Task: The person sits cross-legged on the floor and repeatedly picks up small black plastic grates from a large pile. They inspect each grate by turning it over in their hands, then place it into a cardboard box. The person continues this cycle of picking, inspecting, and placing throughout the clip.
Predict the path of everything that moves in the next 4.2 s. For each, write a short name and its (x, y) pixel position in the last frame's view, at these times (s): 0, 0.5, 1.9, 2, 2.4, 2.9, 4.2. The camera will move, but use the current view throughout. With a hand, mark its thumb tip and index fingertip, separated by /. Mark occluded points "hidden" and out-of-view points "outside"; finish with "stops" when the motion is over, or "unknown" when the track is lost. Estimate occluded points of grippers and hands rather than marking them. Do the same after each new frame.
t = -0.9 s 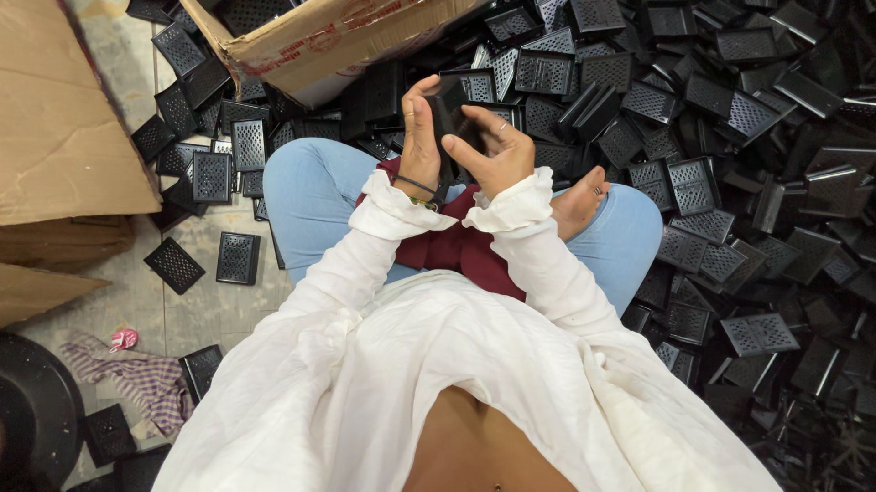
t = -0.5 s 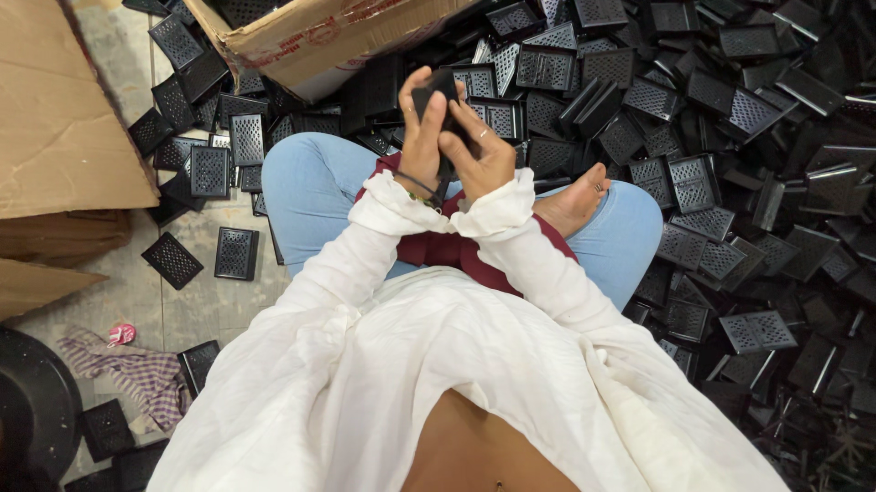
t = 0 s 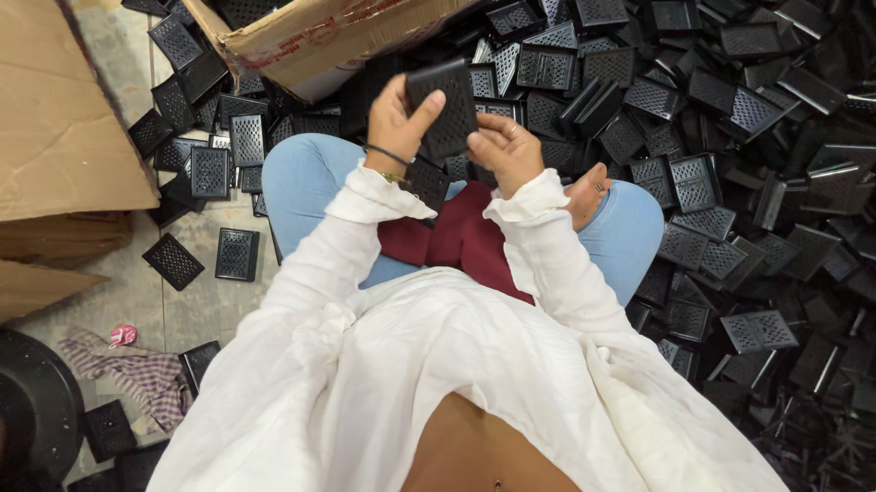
black plastic grate: hidden hidden (462, 105) (460, 102) (413, 119) (462, 110) (464, 75)
black plastic grate: hidden hidden (486, 99) (484, 99) (525, 101) (479, 93) (472, 72)
left hand: (441, 88)/(434, 74) (406, 14)/outside (480, 136)/(465, 66) (480, 138)/(467, 67) (406, 77)/(420, 64) (444, 83)/(461, 85) (474, 109)/(460, 85)
right hand: (483, 128)/(484, 110) (468, 140)/(491, 120) (493, 116)/(499, 110) (492, 118)/(504, 117) (510, 99)/(513, 76) (464, 124)/(488, 87) (489, 101)/(483, 85)

